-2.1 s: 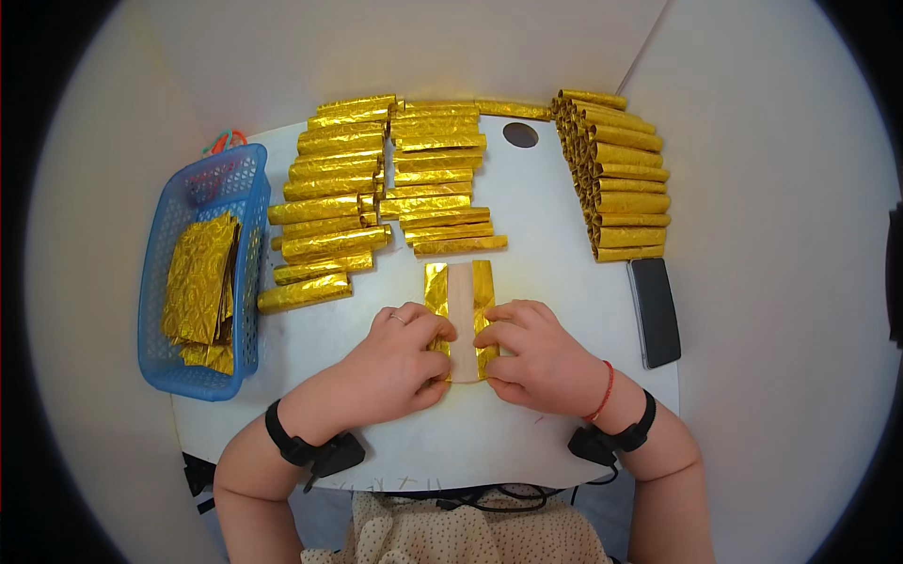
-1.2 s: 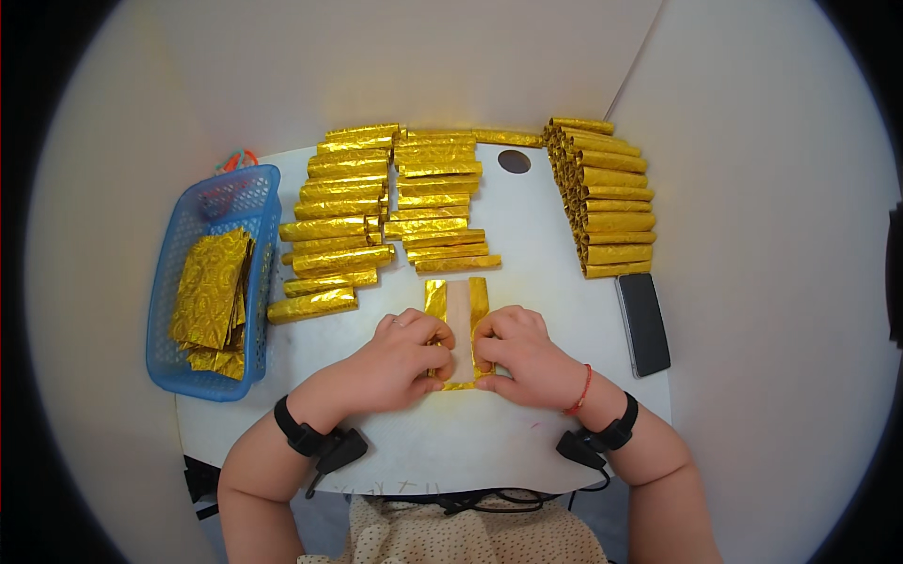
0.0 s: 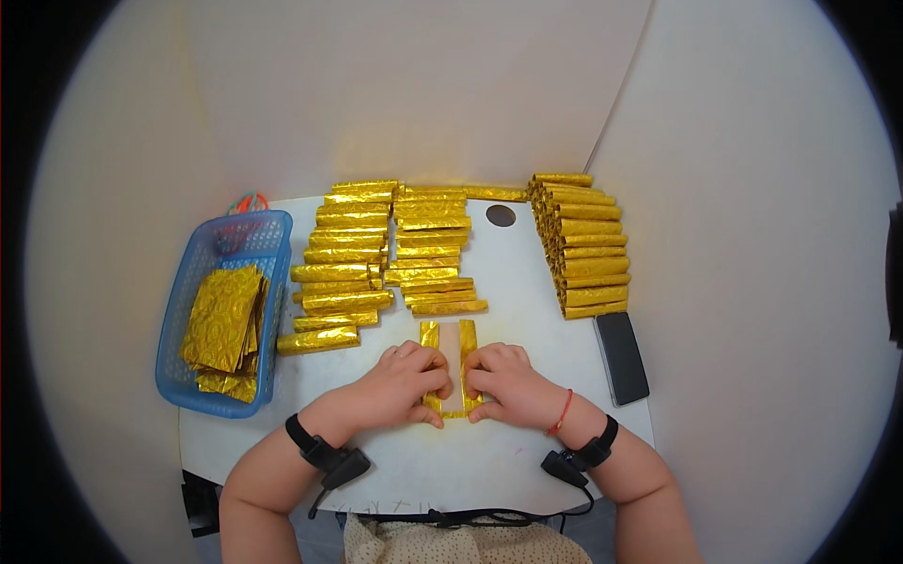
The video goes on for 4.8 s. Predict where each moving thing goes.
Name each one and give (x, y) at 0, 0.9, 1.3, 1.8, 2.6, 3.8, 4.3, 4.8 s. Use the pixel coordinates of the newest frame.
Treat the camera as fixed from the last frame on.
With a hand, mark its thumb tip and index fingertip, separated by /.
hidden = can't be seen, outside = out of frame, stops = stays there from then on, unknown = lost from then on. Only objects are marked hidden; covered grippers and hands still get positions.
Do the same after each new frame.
gold foil paper sheet with folded edges: (450, 368) (422, 373) (432, 373) (446, 376) (456, 362) stops
left hand: (437, 427)/(441, 397) (433, 410)/(451, 391) (423, 403)/(444, 397) (425, 405)/(434, 402) (441, 419)/(437, 410) (445, 409)/(435, 397) stops
right hand: (474, 421)/(477, 397) (480, 382)/(472, 374) (480, 418)/(473, 410) (475, 432)/(468, 424) (476, 417)/(478, 410) (476, 403)/(479, 396) (467, 402)/(478, 394) (467, 407)/(478, 392)

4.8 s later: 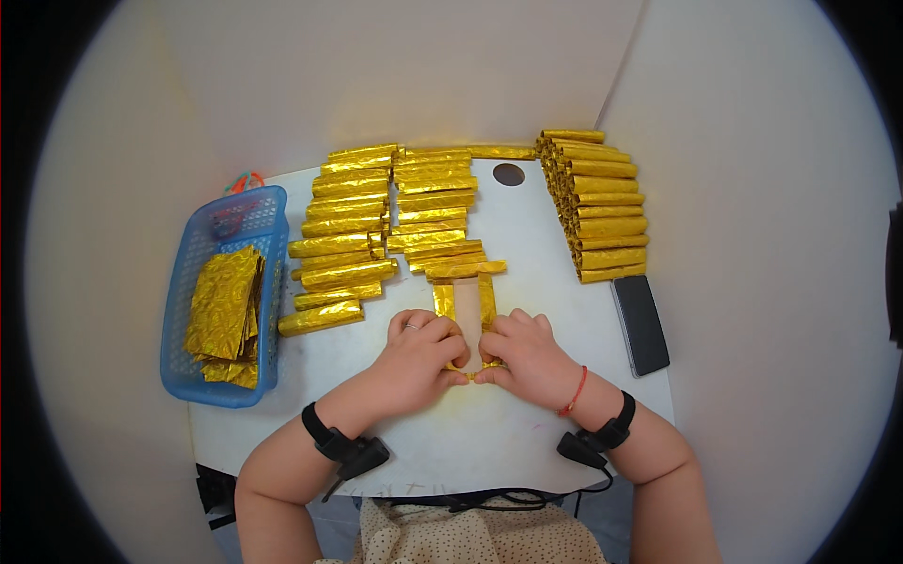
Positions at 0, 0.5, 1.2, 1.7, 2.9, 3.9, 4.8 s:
gold foil paper sheet with folded edges: (467, 329) (465, 325) (463, 337) (462, 338) (449, 345) stops
left hand: (460, 382)/(459, 364) (447, 379)/(448, 340) (455, 398)/(446, 359) (458, 393)/(453, 366) (384, 350)/(403, 317) (398, 355)/(409, 333) (401, 355)/(417, 322)
right hand: (479, 379)/(490, 362) (491, 373)/(497, 338) (494, 377)/(488, 342) (511, 353)/(515, 319) (499, 358)/(494, 340) (505, 364)/(502, 341) (502, 365)/(502, 341)

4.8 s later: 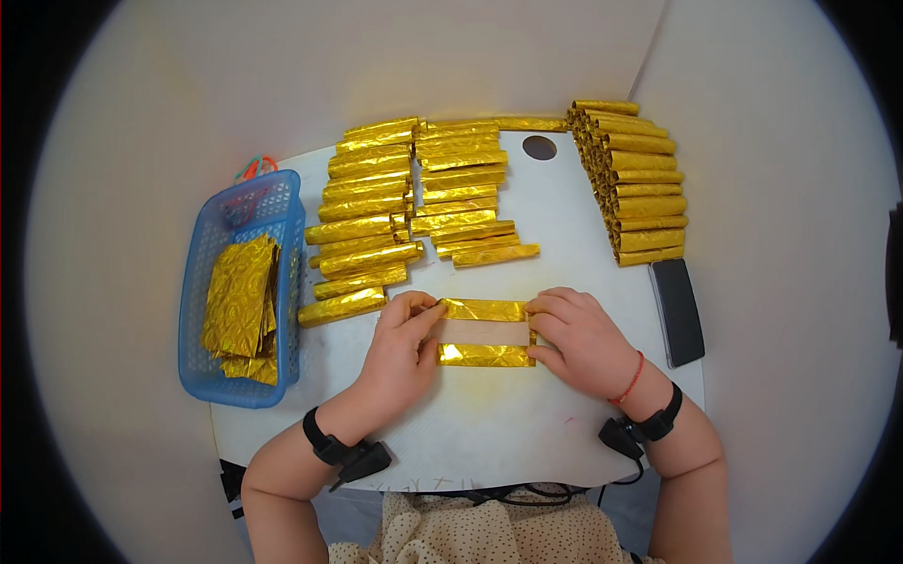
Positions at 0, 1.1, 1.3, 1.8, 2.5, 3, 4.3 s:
left hand: (428, 343)/(445, 309) (431, 337)/(428, 309) (427, 342)/(433, 325) (435, 357)/(440, 327) (437, 364)/(436, 350) (433, 358)/(432, 350) (438, 354)/(428, 357)
right hand: (535, 354)/(535, 329) (532, 354)/(534, 330) (535, 351)/(537, 331) (542, 353)/(539, 329) (543, 356)/(542, 348) stops

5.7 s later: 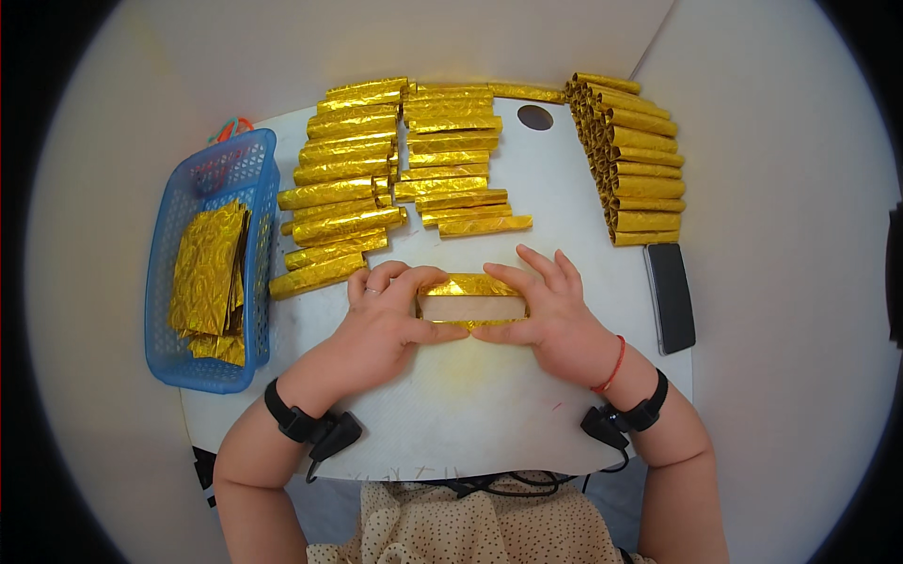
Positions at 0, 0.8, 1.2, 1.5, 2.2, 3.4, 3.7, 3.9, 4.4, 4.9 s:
gold foil paper sheet with folded edges: (471, 303) (471, 304) (470, 304) (472, 302) (487, 317) (483, 303) (484, 302) (475, 309) (470, 315) (466, 311)
left hand: (422, 334)/(462, 337) (409, 345)/(423, 342) (433, 345)/(438, 340) (447, 346)/(451, 339) (468, 355)/(485, 336) (431, 335)/(458, 315) (423, 332)/(443, 312) (412, 342)/(426, 328) (420, 350)/(419, 338) (413, 341)/(416, 333)
right hand: (523, 328)/(482, 338) (536, 332)/(525, 338) (521, 342)/(517, 337) (513, 336)/(515, 335) (513, 351)/(506, 340) (541, 329)/(543, 321) (544, 326)/(551, 322) (539, 328)/(545, 324) (526, 333)/(532, 324) (527, 328)/(526, 322)

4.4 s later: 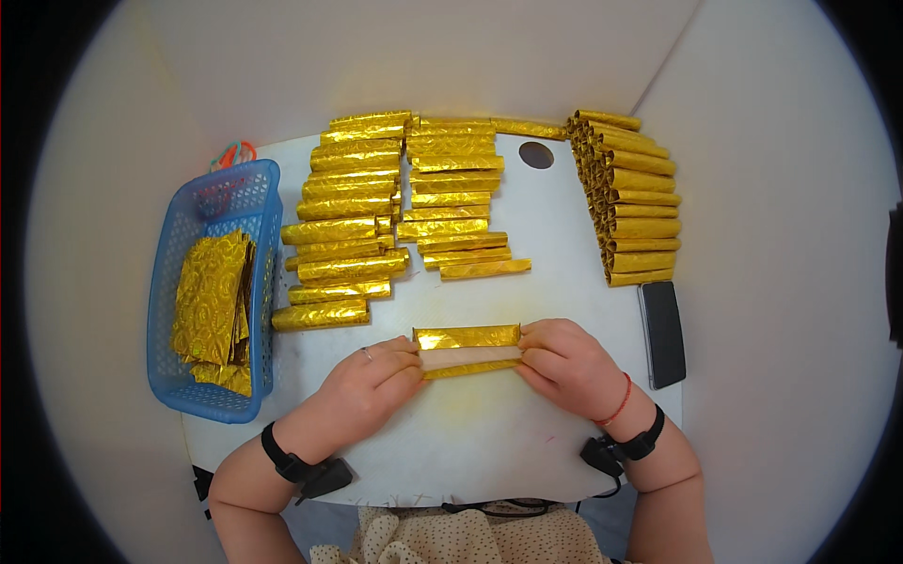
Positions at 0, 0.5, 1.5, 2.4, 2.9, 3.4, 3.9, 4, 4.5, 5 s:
gold foil paper sheet with folded edges: (468, 352) (465, 348) (470, 361) (470, 363) (472, 362) (470, 362) (465, 362) (465, 362) (496, 365) (511, 373)
left hand: (419, 384)/(419, 374) (413, 375)/(417, 369) (419, 367)/(413, 365) (422, 370)/(417, 369) (422, 367)/(419, 364) (421, 365)/(417, 357) (418, 367)/(413, 356) (417, 368)/(411, 356) (491, 365)/(492, 355) (506, 357)/(506, 349)
right hand: (522, 369)/(528, 361) (524, 364)/(523, 359) (519, 350)/(529, 353) (520, 349)/(529, 349) (519, 351)/(530, 353) (515, 353)/(528, 347) (507, 354)/(522, 345) (507, 352)/(520, 345) (515, 354)/(530, 342) (529, 336)/(528, 327)

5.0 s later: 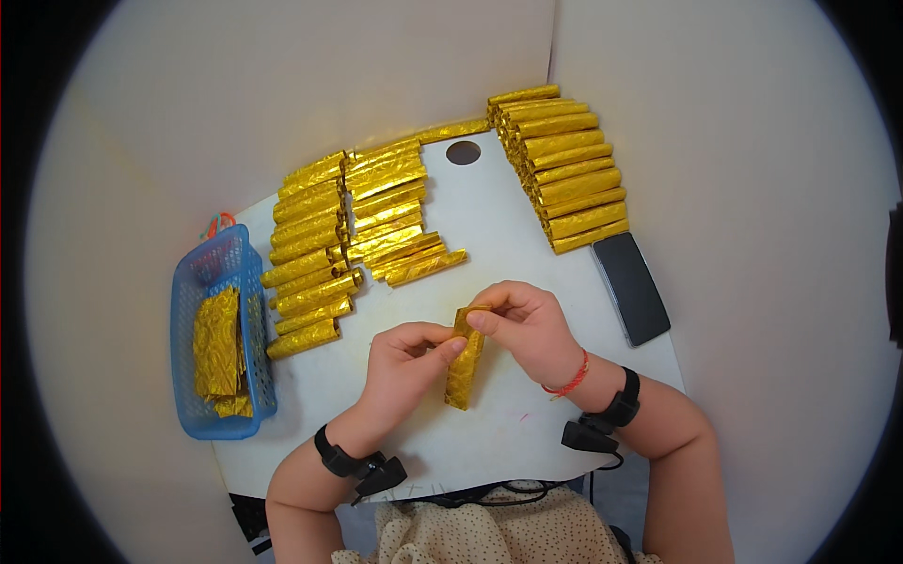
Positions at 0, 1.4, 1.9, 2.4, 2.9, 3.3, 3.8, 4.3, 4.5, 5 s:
gold foil paper sheet with folded edges: (464, 358) (458, 361) (460, 369) (461, 362) (461, 344) (455, 333) (447, 323) (437, 316) stops
left hand: (458, 344)/(460, 337) (456, 351)/(457, 344) (461, 357)/(462, 350) (458, 345)/(460, 343) (448, 328)/(450, 323) (439, 316)/(443, 314) (427, 306)/(431, 307) (418, 298)/(420, 302) (417, 297)/(418, 299) (423, 302)/(424, 304)
right hand: (469, 321)/(468, 312) (479, 323)/(487, 317) (473, 324)/(477, 321) (465, 314)/(485, 325) (452, 335)/(481, 347) (449, 346)/(472, 357) (449, 356)/(460, 361) (449, 355)/(468, 361) (452, 356)/(478, 360) (458, 343)/(478, 350)

